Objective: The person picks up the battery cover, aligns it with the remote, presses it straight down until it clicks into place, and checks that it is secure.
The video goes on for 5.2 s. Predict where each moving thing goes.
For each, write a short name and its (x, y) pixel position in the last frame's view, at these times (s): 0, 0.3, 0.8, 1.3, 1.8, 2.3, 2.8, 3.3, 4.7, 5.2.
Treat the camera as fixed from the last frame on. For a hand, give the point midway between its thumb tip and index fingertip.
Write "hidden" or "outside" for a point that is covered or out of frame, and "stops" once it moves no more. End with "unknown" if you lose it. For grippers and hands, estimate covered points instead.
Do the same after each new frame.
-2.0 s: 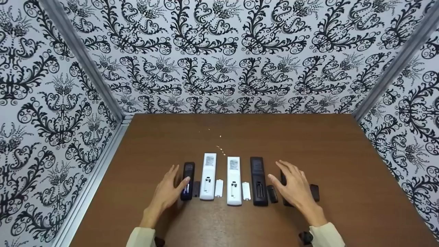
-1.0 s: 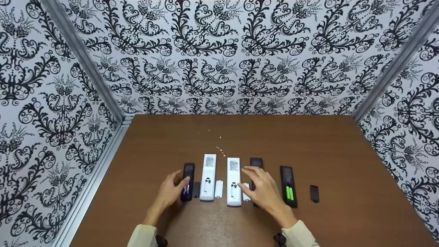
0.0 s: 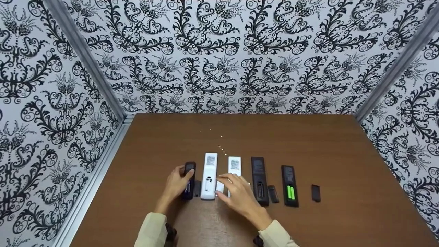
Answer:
small black battery cover: (198, 188) (198, 188) (198, 188) (198, 188) hidden hidden hidden hidden (190, 183) (190, 186)
right hand: (217, 188) (211, 190) (204, 191) (199, 191) (197, 193) (197, 191) (197, 194) (197, 196) (192, 177) (190, 179)

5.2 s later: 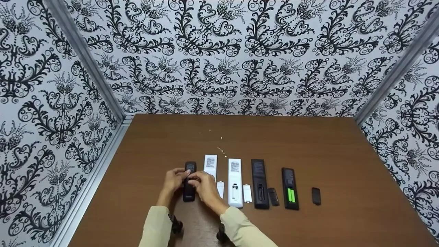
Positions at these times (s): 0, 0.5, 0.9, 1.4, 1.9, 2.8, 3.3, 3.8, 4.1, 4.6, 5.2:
white remote: (211, 169) (211, 169) (211, 169) (211, 169) (211, 169) (211, 169) (211, 169) (211, 169) (211, 169) (211, 169) (208, 178)
left hand: (189, 173) (189, 173) (189, 173) (188, 173) (188, 172) (188, 172) (190, 172) (190, 174) (190, 173) (195, 171) (208, 172)
right hand: (190, 181) (190, 182) (189, 182) (189, 182) (190, 182) (193, 179) (191, 183) (193, 182) (194, 184) (202, 186) (216, 195)

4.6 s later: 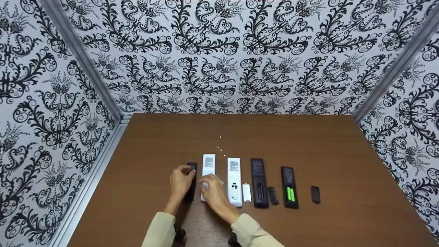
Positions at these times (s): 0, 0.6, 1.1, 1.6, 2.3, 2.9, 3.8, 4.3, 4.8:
white battery cover: (219, 189) (218, 189) (219, 187) (218, 187) (219, 186) (218, 184) (210, 187) stops
left hand: (194, 171) (207, 171) (211, 173) (213, 174) (212, 173) (208, 168) stops
right hand: (201, 186) (215, 195) (220, 199) (220, 199) (218, 197) (218, 186) (212, 179) stops

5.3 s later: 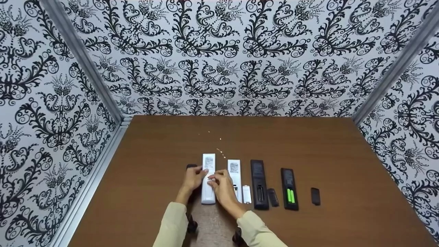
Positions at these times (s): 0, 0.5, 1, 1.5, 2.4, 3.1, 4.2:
right hand: (209, 182) (211, 179) (213, 178) (213, 178) (214, 179) (212, 179) (221, 188)

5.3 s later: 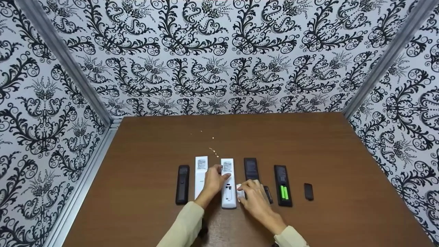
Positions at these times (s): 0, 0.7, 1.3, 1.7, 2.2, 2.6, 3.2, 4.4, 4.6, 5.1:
white battery cover: (241, 193) (240, 191) (239, 185) (241, 185) (236, 185) (233, 184) (227, 190) (227, 192) stops
right hand: (240, 196) (241, 200) (239, 194) (241, 194) (240, 187) (235, 179) (228, 182) (227, 185) (230, 182) (231, 181)

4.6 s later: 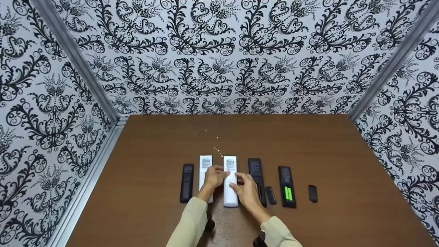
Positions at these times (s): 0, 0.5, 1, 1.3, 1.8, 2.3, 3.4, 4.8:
glossy black battery cover: (270, 196) (270, 196) (270, 196) (270, 196) (270, 196) hidden (270, 192) (274, 186)
left hand: (228, 173) (229, 173) (230, 177) (230, 177) (228, 174) (243, 173) (257, 175) (255, 175)
right hand: (234, 182) (235, 181) (236, 181) (235, 182) (236, 183) (250, 186) (271, 203) (272, 196)

